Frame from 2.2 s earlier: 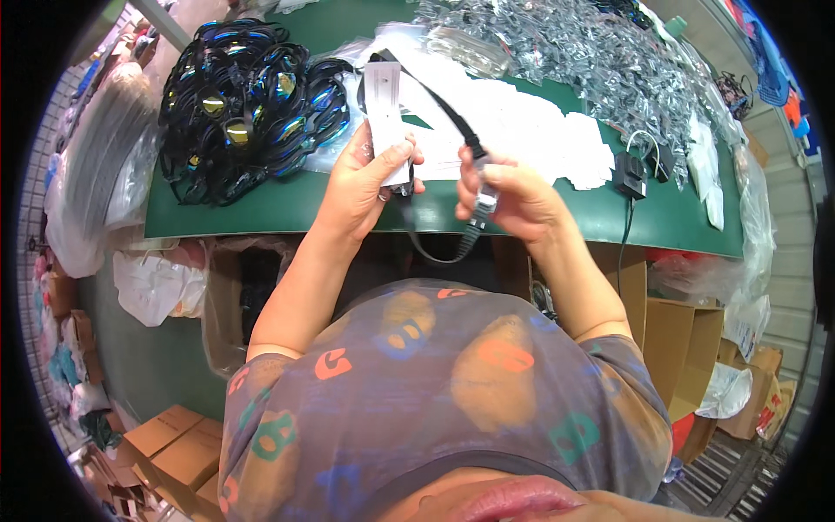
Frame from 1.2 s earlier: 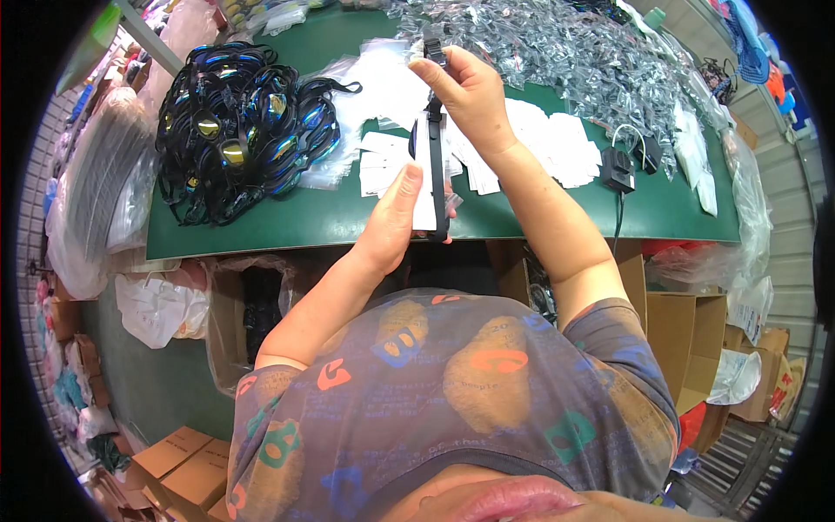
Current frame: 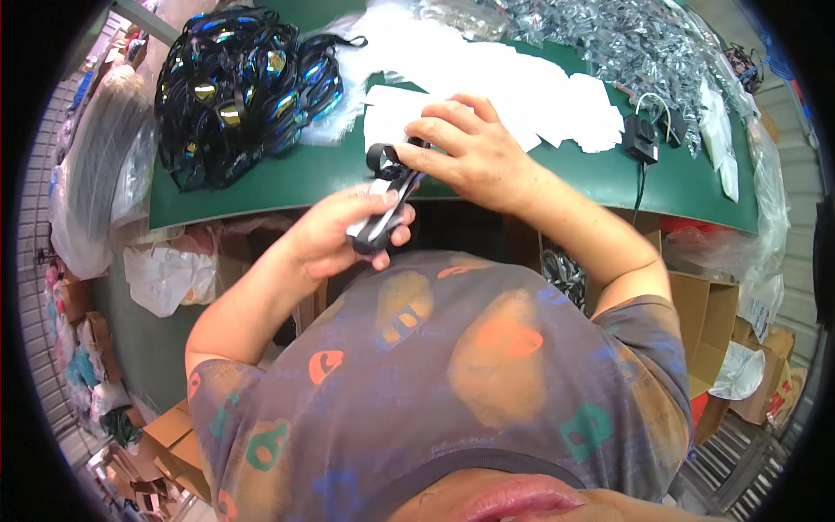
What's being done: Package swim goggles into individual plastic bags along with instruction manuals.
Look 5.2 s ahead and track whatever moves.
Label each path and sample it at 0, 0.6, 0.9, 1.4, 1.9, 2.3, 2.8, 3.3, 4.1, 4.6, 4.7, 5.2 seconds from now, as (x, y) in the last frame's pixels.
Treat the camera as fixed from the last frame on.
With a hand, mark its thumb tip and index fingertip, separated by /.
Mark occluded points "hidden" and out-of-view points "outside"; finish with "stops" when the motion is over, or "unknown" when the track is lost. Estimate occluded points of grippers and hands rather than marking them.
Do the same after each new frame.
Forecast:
black swim goggles with mirrored lenses: (390, 196) (386, 223) (400, 199) (448, 149) (502, 139) (479, 135) (475, 129) (473, 108) (467, 94) (503, 104) (498, 110) (441, 144)
white folded instruction manual: (378, 202) (391, 219) (410, 189) (472, 160) hidden hidden hidden hidden (491, 64) (528, 77) (519, 82) hidden
clear plastic zip bag: hidden hidden hidden hidden (388, 57) (412, 117) (424, 134) (421, 127) (428, 116) (391, 111) (396, 120) (408, 104)
left hand: (390, 192)/(408, 199) (390, 189)/(413, 203) (393, 208)/(409, 166) (406, 115)/(405, 89) (398, 68)/(397, 63) (411, 100)/(410, 98) (415, 111)/(413, 113) (416, 109)/(416, 104) (426, 128)/(429, 123) (409, 107)/(395, 98) (420, 118)/(406, 108) (401, 93)/(407, 69)
right hand: (430, 165)/(401, 149) (425, 210)/(380, 178) (428, 218)/(419, 191) (440, 182)/(439, 164) (487, 158)/(484, 150) (466, 154)/(463, 145) (459, 145)/(454, 136) (443, 134)/(448, 115) (440, 128)/(448, 97) (469, 119)/(477, 101) (457, 131)/(469, 108) (444, 176)/(452, 122)

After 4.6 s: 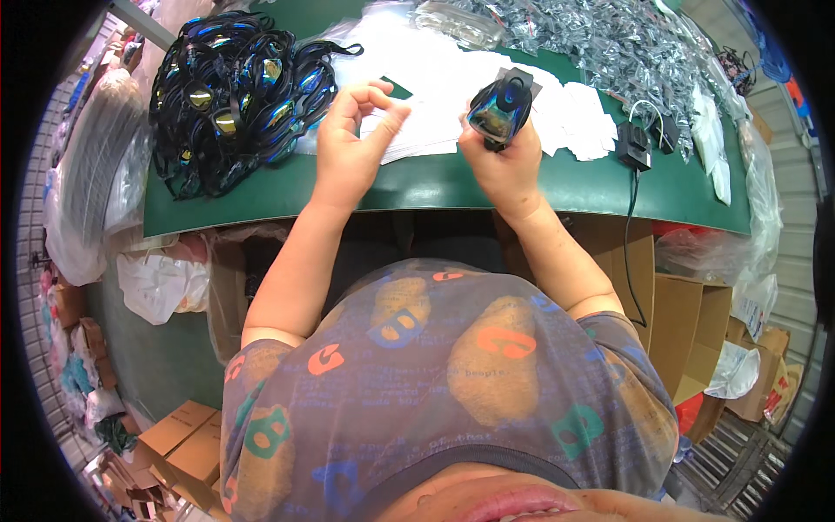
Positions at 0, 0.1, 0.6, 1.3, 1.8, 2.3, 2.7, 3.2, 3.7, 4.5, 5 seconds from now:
black swim goggles with mirrored lenses: (500, 112) (494, 119) (437, 152) (450, 138) (431, 98) (405, 122) (416, 98) (415, 95) (419, 91) (402, 69) (412, 136)
clear plastic zip bag: (388, 119) (392, 128) (405, 112) (427, 102) (431, 92) (388, 99) (405, 72) (406, 73) (412, 81) (402, 72) (413, 145)
left hand: (406, 115)/(392, 106) (417, 126)/(403, 115) (398, 101)/(404, 76) (420, 135)/(419, 131) (428, 154)/(418, 142) (384, 77)/(397, 79) (393, 83)/(406, 81) (400, 105)/(399, 96) (410, 114)/(411, 104) (376, 85)/(355, 89) (386, 160)/(357, 151)
right hand: (465, 127)/(474, 109) (453, 139)/(466, 116) (441, 185)/(449, 130) (458, 115)/(428, 138) (430, 132)/(431, 124) (427, 173)/(430, 118) (432, 154)/(434, 103) (430, 143)/(434, 103) (434, 122)/(440, 106) (441, 90)/(453, 72) (478, 169)/(471, 144)

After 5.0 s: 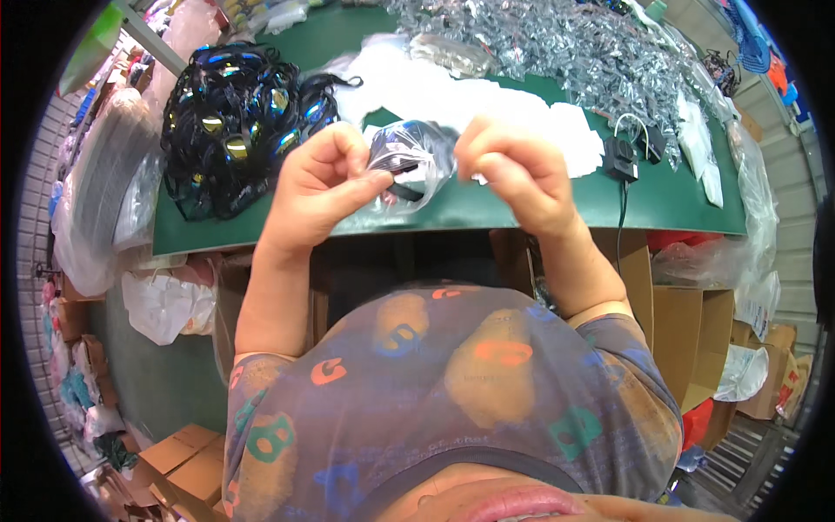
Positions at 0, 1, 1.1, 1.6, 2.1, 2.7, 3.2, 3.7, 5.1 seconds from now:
black swim goggles with mirrored lenses: (408, 157) (430, 265) (428, 266) (441, 261) (459, 274) (448, 277) (436, 284) (437, 277) (431, 276)
clear plastic zip bag: (410, 164) (430, 265) (428, 266) (442, 261) (460, 268) (449, 272) (438, 279) (439, 271) (433, 269)
left hand: (386, 179)/(360, 171) (418, 248)/(418, 217) (418, 251)/(423, 226) (434, 276)/(436, 268) (453, 262)/(456, 255) (443, 273)/(440, 266) (424, 283)/(427, 280) (426, 271)/(425, 268) (420, 261)/(413, 262)
right hand: (467, 183)/(460, 162) (429, 275)/(426, 241) (427, 278)/(422, 241) (426, 284)/(425, 245) (453, 296)/(455, 252) (473, 270)/(463, 262) (470, 263)/(463, 256) (465, 263)/(462, 259) (451, 260)/(450, 256)

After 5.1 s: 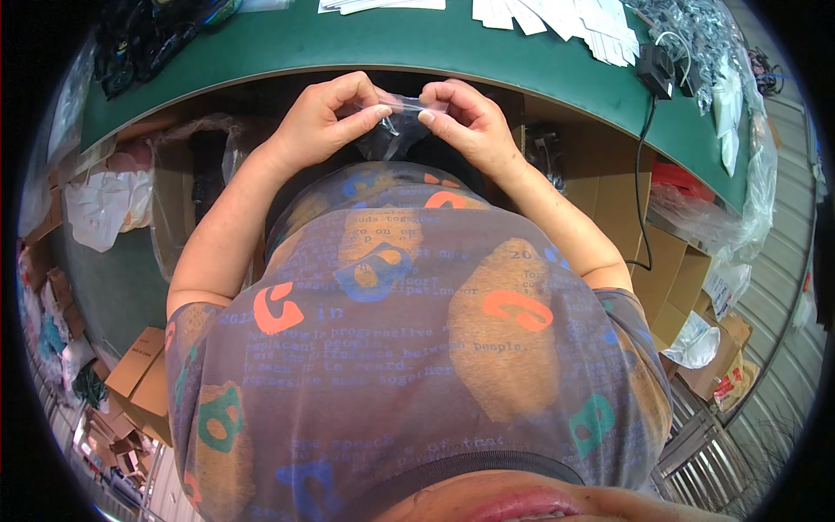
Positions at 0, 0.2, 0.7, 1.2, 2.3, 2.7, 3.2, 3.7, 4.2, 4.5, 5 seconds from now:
black swim goggles with mirrored lenses: (394, 134) (394, 138) (393, 140) (391, 143) (385, 127) (383, 127) (379, 130) (407, 156) (420, 151) (563, 212) hidden
clear plastic zip bag: (398, 125) (397, 128) (396, 132) (389, 123) (385, 123) (384, 124) (380, 127) (405, 152) (419, 147) (568, 210) hidden
left hand: (381, 113)/(371, 114) (383, 115)/(373, 116) (387, 119)/(379, 119) (392, 133)/(391, 86) (401, 140)/(400, 77) (396, 141)/(401, 80) (392, 146)/(393, 65) (391, 148)/(387, 140) (393, 153)/(386, 141) (168, 10)/(173, 14) unknown
right hand: (424, 116)/(423, 111) (423, 120)/(423, 114) (417, 124)/(417, 118) (409, 120)/(410, 114) (403, 124)/(401, 117) (400, 127)/(401, 123) (400, 130)/(406, 116) (417, 152)/(414, 143) (451, 163)/(450, 151) (600, 212)/(603, 188) (526, 138)/(521, 102)

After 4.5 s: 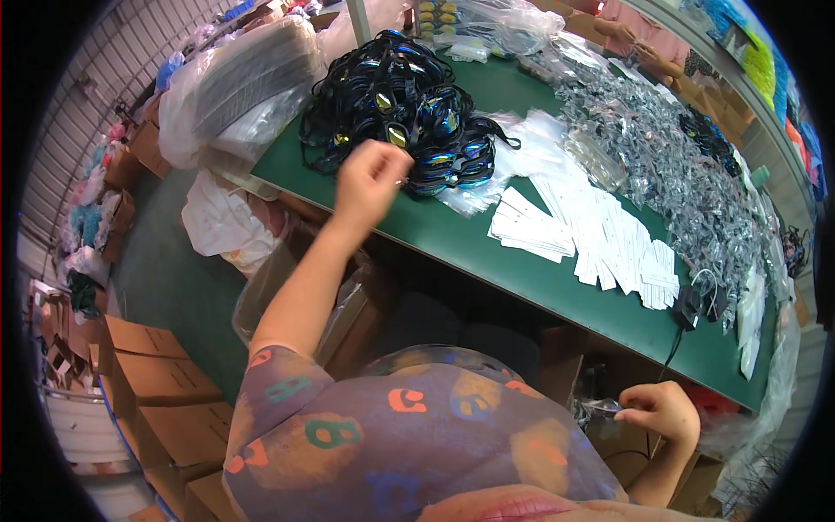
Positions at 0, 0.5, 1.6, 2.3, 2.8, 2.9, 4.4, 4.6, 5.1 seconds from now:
black swim goggles with mirrored lenses: hidden (406, 104) (491, 222) (493, 212) (502, 178) (513, 181) (506, 233) (515, 226) (520, 264)
clear plastic goggle insert: hidden hidden (584, 154) (585, 152) (542, 193) (515, 214) (498, 256) (508, 247) (515, 277)
small clear accessory packet: hidden hidden hidden hidden hidden hidden (634, 198) (595, 268) (512, 284)
left hand: (405, 163)/(403, 166) (417, 106)/(401, 99) (487, 218)/(498, 236) (488, 198)/(497, 223) (497, 167)/(503, 187) (499, 163)/(515, 183) (513, 234)/(517, 231) (516, 228)/(519, 227) (522, 283)/(529, 266)
right hand: (619, 413)/(625, 398) (584, 360)/(586, 337) (601, 169)/(605, 170) (601, 167)/(603, 167) (551, 201)/(555, 213) (525, 215)/(535, 227) (643, 209)/(646, 206) (609, 268)/(607, 253) (545, 266)/(552, 267)

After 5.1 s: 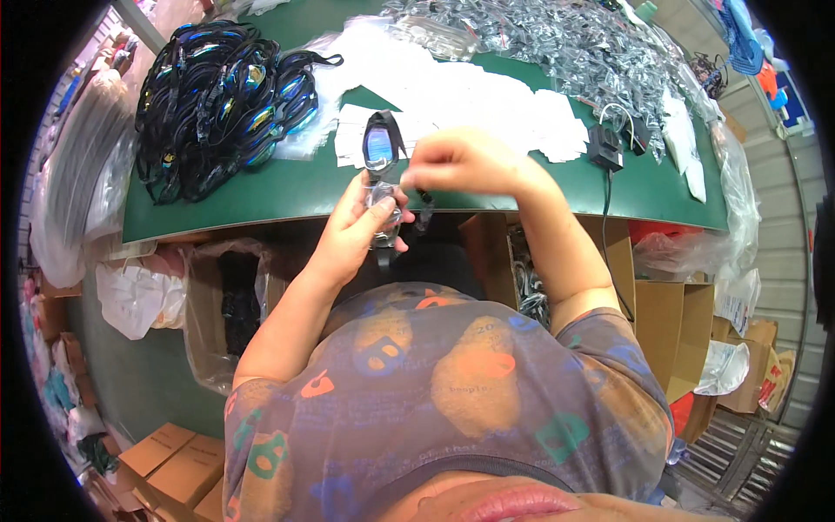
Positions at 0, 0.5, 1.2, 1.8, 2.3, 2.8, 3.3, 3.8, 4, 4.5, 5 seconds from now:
black swim goggles with mirrored lenses: (382, 180) (367, 176) (351, 151) (364, 149) (365, 149) (375, 170) (335, 181) (382, 178) (387, 180) (367, 211) (324, 279)
small clear accessory packet: (384, 205) (368, 211) hidden hidden hidden hidden hidden hidden hidden hidden hidden
white folded instruction manual: (398, 127) (398, 122) (374, 160) (372, 151) (373, 150) (355, 159) (338, 155) (378, 179) (377, 182) (351, 223) (323, 287)
left hand: (391, 200)/(395, 176) (372, 195)/(379, 170) (347, 156)/(374, 144) (354, 164)/(366, 145) (369, 174)/(371, 140) (348, 193)/(373, 158) (334, 186)/(348, 149) (377, 197)/(391, 176) (379, 194)/(399, 178) (351, 243)/(363, 212) (319, 265)/(347, 260)
right hand: (411, 169)/(422, 165) (411, 115)/(417, 110) (387, 178)/(384, 159) (379, 182)/(378, 152) (386, 188)/(385, 151) (421, 145)/(413, 123) (446, 166)/(416, 136) (398, 102)/(411, 89) (395, 104)/(404, 85) (385, 141)/(380, 159) (369, 237)/(339, 228)

